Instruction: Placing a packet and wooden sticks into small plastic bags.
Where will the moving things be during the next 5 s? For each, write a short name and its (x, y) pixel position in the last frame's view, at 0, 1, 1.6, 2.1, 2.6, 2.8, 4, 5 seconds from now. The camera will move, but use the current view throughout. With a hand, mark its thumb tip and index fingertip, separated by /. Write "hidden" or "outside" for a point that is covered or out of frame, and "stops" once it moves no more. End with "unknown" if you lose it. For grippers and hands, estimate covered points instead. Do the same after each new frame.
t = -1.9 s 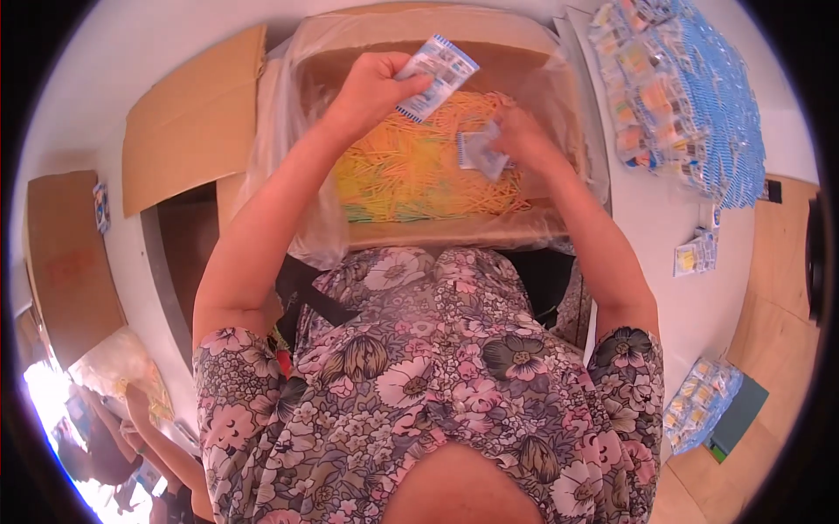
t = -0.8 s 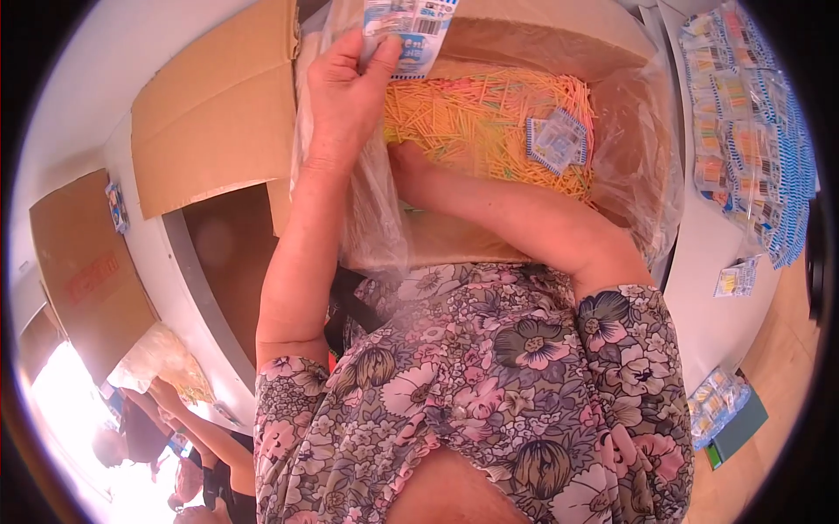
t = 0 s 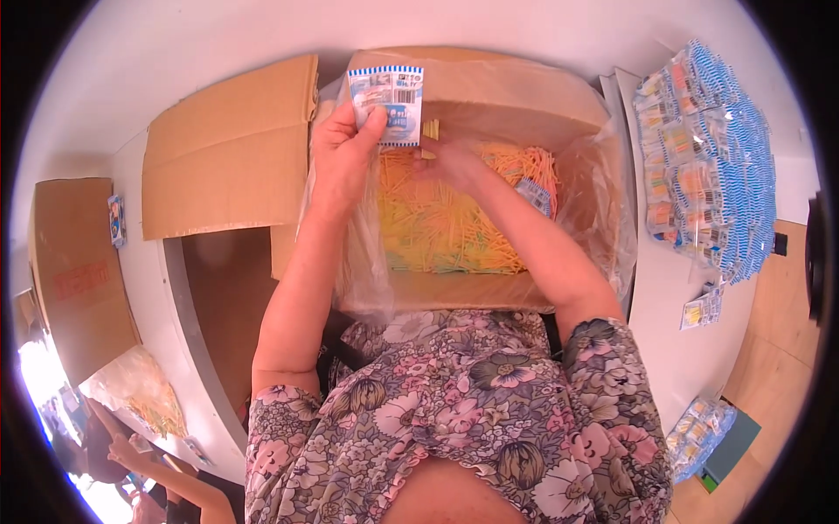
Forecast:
small blue-striped plastic bag: (387, 105) (525, 256) (514, 236) (512, 231) (519, 236) (521, 235) (604, 296) (691, 320)
bunch of yellow sticks: (430, 139) (543, 215) (547, 263) (582, 246) (555, 213) (548, 224) (608, 297) (690, 321)
left hand: (384, 110)/(393, 101) (519, 248)/(532, 238) (505, 217)/(513, 217) (504, 216)/(505, 215) (512, 229)/(515, 225) (510, 218)/(515, 214) (542, 250)/(541, 252) (505, 196)/(508, 168)
right hand: (416, 143)/(410, 147) (516, 212)/(518, 207) (527, 236)/(517, 212) (566, 215)/(570, 226) (534, 184)/(545, 195) (527, 203)/(541, 198) (588, 267)/(593, 267) (708, 321)/(720, 320)

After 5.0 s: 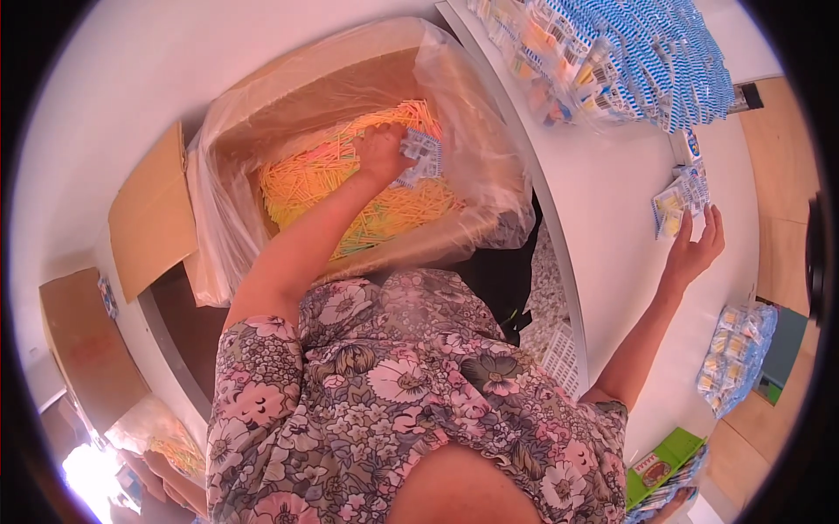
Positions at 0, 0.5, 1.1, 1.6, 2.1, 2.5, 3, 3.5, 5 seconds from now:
small blue-striped plastic bag: (419, 151) (417, 152) (223, 141) (223, 131) (213, 132) (239, 143) (344, 192) (382, 201) (351, 183)
bunch of yellow sticks: hidden hidden hidden hidden (299, 173) (292, 143) (313, 143) (370, 164) (363, 159)
left hand: (406, 162)/(397, 134) (409, 152)/(414, 142) (230, 143)/(237, 135) (234, 138)/(241, 132) (227, 137)/(235, 131) (252, 147)/(263, 140) (353, 190)/(363, 181) (388, 196)/(390, 189) (362, 183)/(365, 172)
right hand: (693, 212)/(707, 205) (461, 157)/(459, 139) (308, 224)/(311, 222) (295, 217)/(279, 235) (303, 183)/(302, 189) (292, 131)/(290, 135) (333, 136)/(317, 129) (380, 138)/(393, 146) (371, 113)/(389, 125)

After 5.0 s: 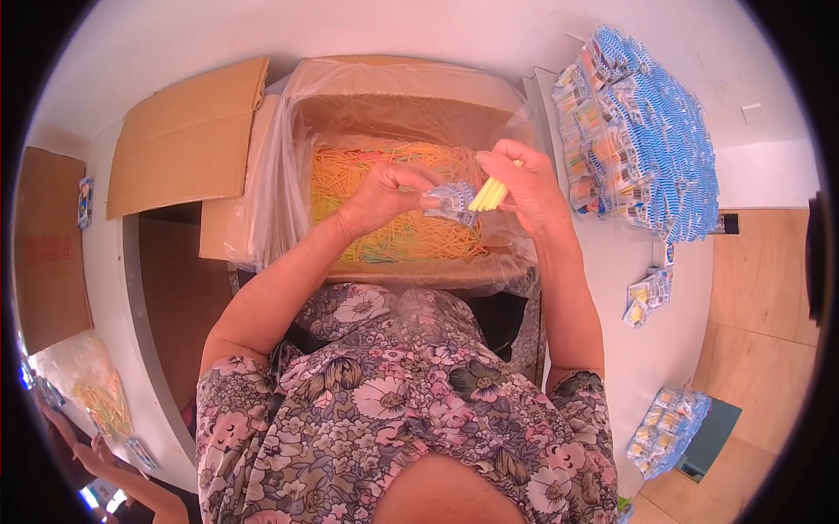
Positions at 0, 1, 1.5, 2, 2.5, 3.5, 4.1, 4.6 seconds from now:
small blue-striped plastic bag: (450, 202) (447, 196) (521, 256) (640, 306) (641, 306) (634, 286) stops
small blue-striped plastic bag: hidden hidden hidden hidden (450, 199) (480, 181) (340, 130) (329, 122)
bunch of yellow sticks: (493, 191) (450, 190) (512, 260) (638, 309) (638, 313) (632, 287) stops
left hand: (434, 203)/(442, 196) (434, 194)/(444, 190) (406, 197)/(418, 185) (446, 202)/(446, 190) (437, 202)/(442, 188) (468, 193)/(472, 190) (324, 135)/(328, 131) (310, 131)/(315, 124)
right hand: (488, 154)/(496, 171) (457, 157)/(472, 167) (543, 251)/(552, 230) (653, 310)/(656, 306) (651, 309)/(652, 315) (498, 184)/(508, 178) (348, 204)/(351, 203) (294, 213)/(280, 219)

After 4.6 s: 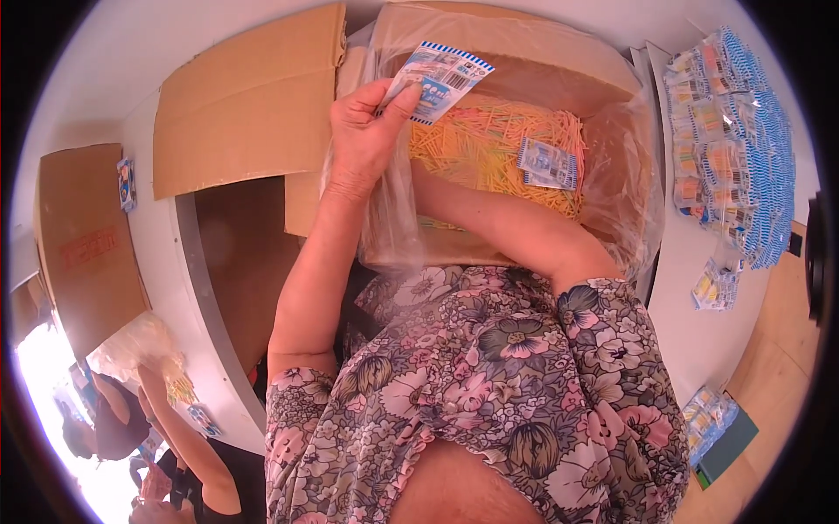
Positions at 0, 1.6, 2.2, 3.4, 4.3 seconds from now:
small blue-striped plastic bag: (439, 83) (520, 216) (554, 186) (529, 169) (542, 173)
bunch of yellow sticks: hidden hidden (580, 150) (569, 228) (567, 160)
left hand: (416, 93)/(419, 84) (505, 206)/(520, 201) (536, 184)/(544, 179) (519, 170)/(525, 165) (520, 188)/(528, 181)
right hand: (378, 171)/(362, 177) (540, 184)/(539, 168) (559, 151)/(567, 150) (560, 211)/(564, 210) (555, 135)/(570, 152)

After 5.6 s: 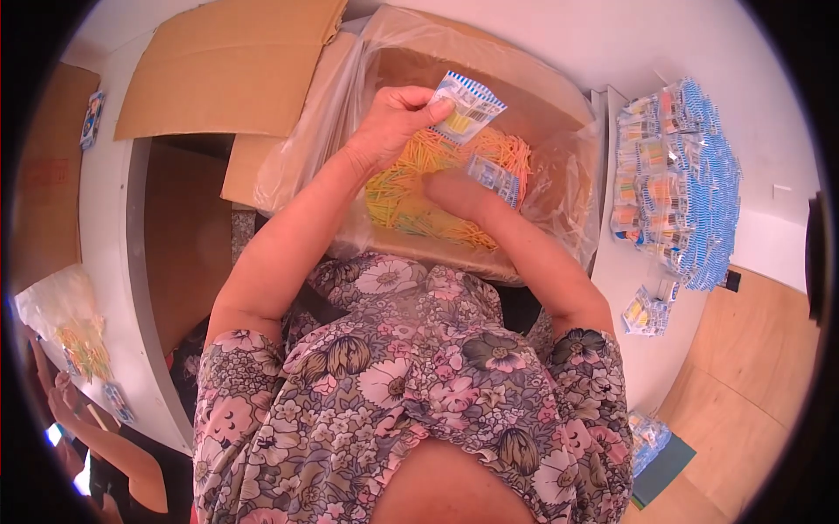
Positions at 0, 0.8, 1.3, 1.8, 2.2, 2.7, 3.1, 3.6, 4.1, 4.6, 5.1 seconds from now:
small blue-striped plastic bag: (464, 107) (488, 164) (507, 177) (511, 188) (516, 185) (508, 180) (556, 256) (624, 302) (630, 313) (634, 309) (641, 304)
bunch of yellow sticks: (458, 121) (480, 173) (499, 183) (501, 191) (504, 193) (500, 188) (549, 263) (621, 304) (632, 311) (633, 305) (639, 303)
few yellow sticks: hidden (550, 167) (582, 186) (547, 195) (543, 184) hidden hidden hidden hidden hidden hidden
left hand: (447, 106)/(456, 106) (485, 169)/(491, 165) (506, 178)/(516, 177) (507, 183)/(516, 182) (509, 180)/(518, 184) (506, 170)/(511, 181) (478, 158)/(479, 169) (470, 169)/(471, 174) (476, 157)/(475, 158) (475, 172)/(478, 159) (488, 178)/(484, 172)
right hand: (438, 192)/(435, 190) (544, 173)/(546, 167) (576, 187)/(578, 167) (569, 202)/(574, 202) (573, 178)/(573, 173) (550, 178)/(552, 173) (588, 263)/(597, 251) (636, 297)/(645, 286) (649, 317)/(648, 324) (654, 327)/(658, 325) (640, 314)/(644, 310)

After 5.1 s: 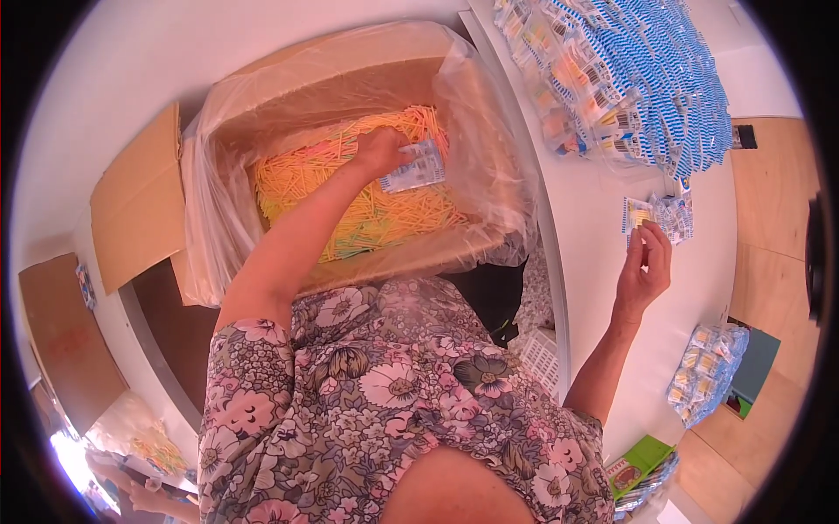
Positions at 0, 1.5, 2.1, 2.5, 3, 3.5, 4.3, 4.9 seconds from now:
small blue-striped plastic bag: (413, 166) (253, 144) (236, 143) (325, 201) (350, 216) (354, 237) (339, 168) (338, 162)
bunch of yellow sticks: hidden hidden hidden (313, 152) (329, 172) (368, 168) (380, 162) (314, 161)
left hand: (412, 162)/(407, 158) (232, 151)/(240, 146) (220, 147)/(232, 141) (310, 201)/(319, 198) (337, 209)/(343, 206) (344, 223)/(351, 224) (328, 178)/(331, 168) (322, 174)/(333, 166)
right hand: (639, 233)/(642, 228) (267, 244)/(262, 245) (279, 216)/(283, 211) (306, 171)/(302, 166) (331, 174)/(339, 179) (352, 153)/(360, 154) (356, 142)/(367, 151) (306, 140)/(322, 136)

